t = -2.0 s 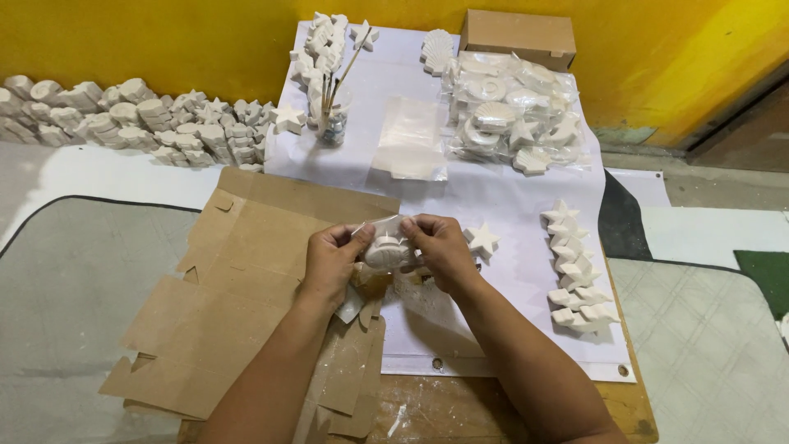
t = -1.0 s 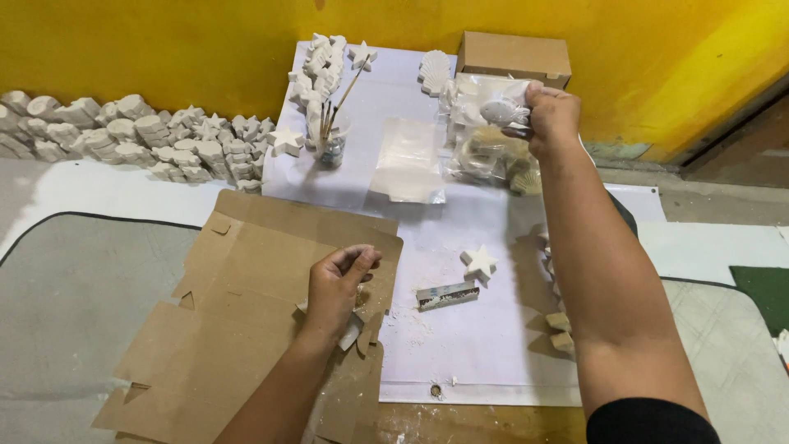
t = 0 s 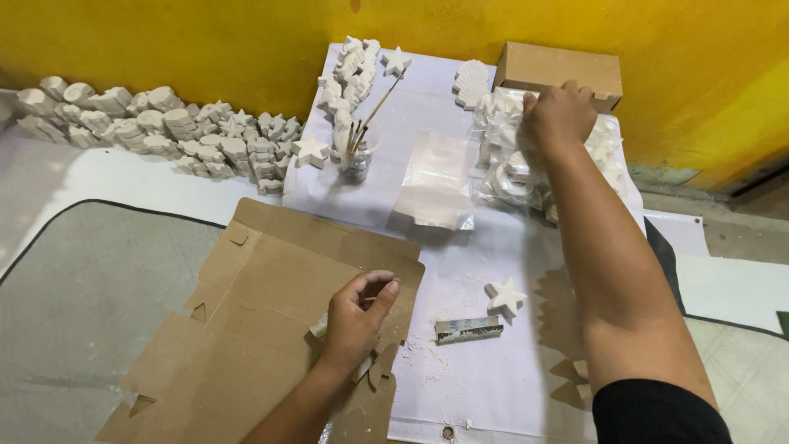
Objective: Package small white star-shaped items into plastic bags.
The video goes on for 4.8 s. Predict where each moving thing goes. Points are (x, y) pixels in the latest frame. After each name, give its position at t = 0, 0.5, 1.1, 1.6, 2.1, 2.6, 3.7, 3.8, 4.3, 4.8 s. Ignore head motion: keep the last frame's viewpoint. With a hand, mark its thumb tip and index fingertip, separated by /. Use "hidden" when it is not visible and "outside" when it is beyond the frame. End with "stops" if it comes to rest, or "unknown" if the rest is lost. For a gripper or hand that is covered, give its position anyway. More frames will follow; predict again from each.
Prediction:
bagged rounded white plaster figure: (518, 106) (541, 114) stops
clear plastic bag: (436, 180) (441, 177) (459, 260) (424, 312) (433, 307) (441, 353) (434, 358) (422, 350) (437, 366) (445, 381)
left hand: (396, 285)/(396, 278) (400, 286)/(395, 277) (394, 289)/(391, 281) (422, 346)/(421, 314) (427, 336)/(421, 339) (442, 376)/(454, 356) (437, 360)/(437, 358) (432, 352)/(431, 355) (456, 366)/(454, 369) (477, 379)/(480, 374)
right hand: (526, 93)/(544, 106) (432, 222)/(436, 211) (451, 212)/(459, 215) (445, 325)/(449, 324) (441, 341)/(457, 288) (457, 331)/(461, 328) (440, 325)/(456, 336) (468, 306)/(482, 323) (605, 376)/(605, 360) (655, 424)/(696, 400)

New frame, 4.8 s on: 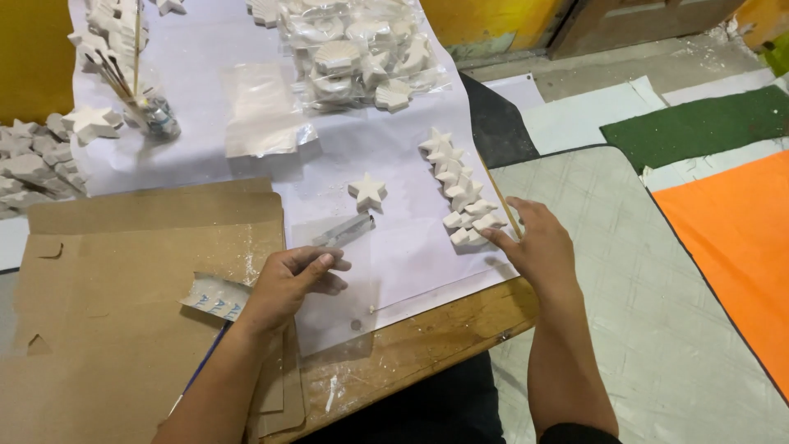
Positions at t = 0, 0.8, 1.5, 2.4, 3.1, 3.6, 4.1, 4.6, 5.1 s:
clear plastic bag: (333, 281) (310, 254) (295, 253) (308, 260) (311, 272) (310, 270) (308, 272) (306, 270) (289, 273)
elongated white plaster figure: (477, 232) (473, 231) (292, 154) (273, 202) (293, 205) (299, 219) (299, 221) (284, 221) (245, 214)
left hand: (334, 255)/(343, 254) (307, 241)/(310, 240) (291, 227)/(301, 244) (306, 234)/(308, 249) (303, 234)/(307, 220) (281, 224)/(313, 223) (286, 232)/(310, 219) (297, 235)/(312, 228) (265, 224)/(277, 226)
right hand: (486, 230)/(509, 200) (461, 242)/(493, 222) (300, 167)/(320, 125) (285, 215)/(279, 168) (286, 195)/(292, 172) (296, 203)/(295, 187) (287, 204)/(293, 193) (283, 208)/(282, 189) (292, 211)/(279, 196)

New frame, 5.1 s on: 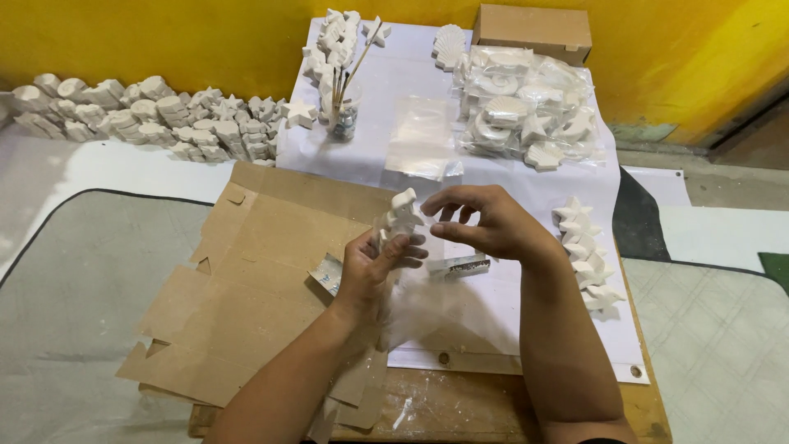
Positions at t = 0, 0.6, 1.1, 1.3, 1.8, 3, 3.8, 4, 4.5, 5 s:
elongated white plaster figure: (399, 217) (405, 220) (406, 226) (408, 227) (414, 241) (402, 244) (398, 253) (397, 251) (407, 240) (422, 240)
left hand: (407, 231)/(412, 236) (407, 231)/(413, 240) (411, 239)/(411, 249) (415, 243)/(412, 252) (391, 226)/(425, 236) (370, 218)/(402, 228) (378, 216)/(399, 249) (379, 217)/(392, 258) (379, 209)/(395, 230) (430, 253)/(423, 241)
right hand: (432, 228)/(424, 210) (423, 238)/(433, 236) (428, 224)/(435, 219) (426, 222)/(421, 193) (416, 229)/(416, 215) (418, 245)/(411, 236) (420, 257)/(428, 256) (416, 235)/(432, 240) (403, 233)/(403, 218) (419, 226)/(417, 221)

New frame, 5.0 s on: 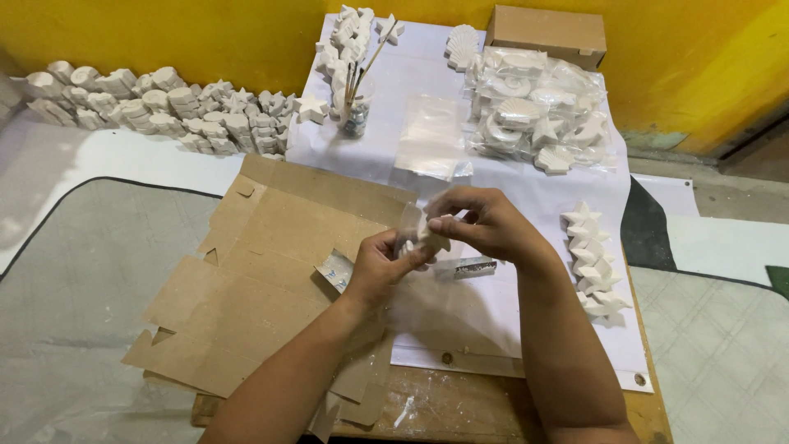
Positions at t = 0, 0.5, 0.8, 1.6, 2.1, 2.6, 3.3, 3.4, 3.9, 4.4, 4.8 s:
clear plastic bag: (418, 264) (429, 265) (427, 269) (426, 246) (426, 244) (436, 248) (431, 257) (431, 252) (423, 247) (435, 241) (400, 217)
elongated white plaster figure: (429, 237) (441, 248) (439, 251) (423, 237) (423, 232) (427, 261) (419, 274) (419, 272) (418, 264) (428, 260) (401, 249)
left hand: (436, 250)/(429, 239) (449, 281)/(443, 253) (447, 282)/(443, 265) (441, 259)/(437, 246) (430, 244)/(428, 243) (430, 250)/(441, 252) (425, 242)/(425, 243) (421, 242)/(419, 242) (402, 234)/(410, 234) (421, 243)/(423, 245) (386, 214)/(395, 221)
right hand: (427, 223)/(425, 218) (434, 216)/(430, 213) (434, 212)/(436, 213) (429, 221)/(434, 220) (458, 195)/(458, 208) (449, 201)/(470, 230) (440, 233)/(463, 246) (440, 243)/(465, 250) (451, 231)/(465, 245) (452, 218)/(482, 220) (406, 255)/(415, 229)

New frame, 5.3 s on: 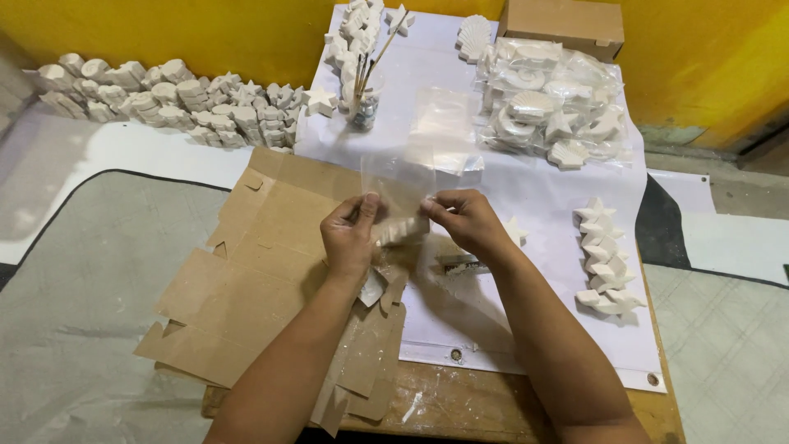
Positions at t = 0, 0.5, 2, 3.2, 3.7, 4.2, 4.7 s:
clear plastic bag: (398, 203) (400, 204) (405, 220) (402, 223) (401, 231) (408, 236) (400, 232)
left hand: (375, 194)/(378, 199) (374, 198)/(352, 176) (389, 204)/(389, 201) (390, 209)/(385, 194) (379, 208)/(365, 187) (403, 237)/(405, 223) (401, 216)/(398, 216)
right hand: (421, 203)/(418, 209) (429, 203)/(445, 159) (431, 215)/(436, 200) (421, 205)/(420, 193) (423, 214)/(416, 202) (427, 221)/(417, 209) (410, 222)/(412, 220)

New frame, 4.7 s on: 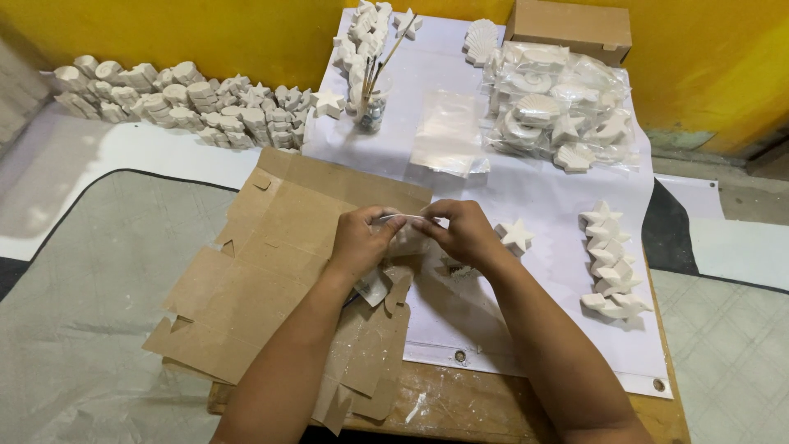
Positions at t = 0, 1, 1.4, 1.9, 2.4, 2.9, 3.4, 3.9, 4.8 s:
left hand: (406, 217)/(403, 217) (386, 207)/(375, 194) (379, 225)/(376, 204) (408, 239)/(409, 231) (399, 235)/(398, 236) (403, 235)/(399, 235) (402, 227)/(400, 227) (404, 214)/(391, 218) (393, 199)/(383, 216)
right hand: (415, 223)/(416, 221) (421, 204)/(423, 219) (419, 225)/(418, 236) (427, 228)/(427, 241) (427, 226)/(428, 240) (426, 225)/(434, 246) (409, 240)/(408, 212) (409, 232)/(408, 207) (416, 237)/(411, 209)

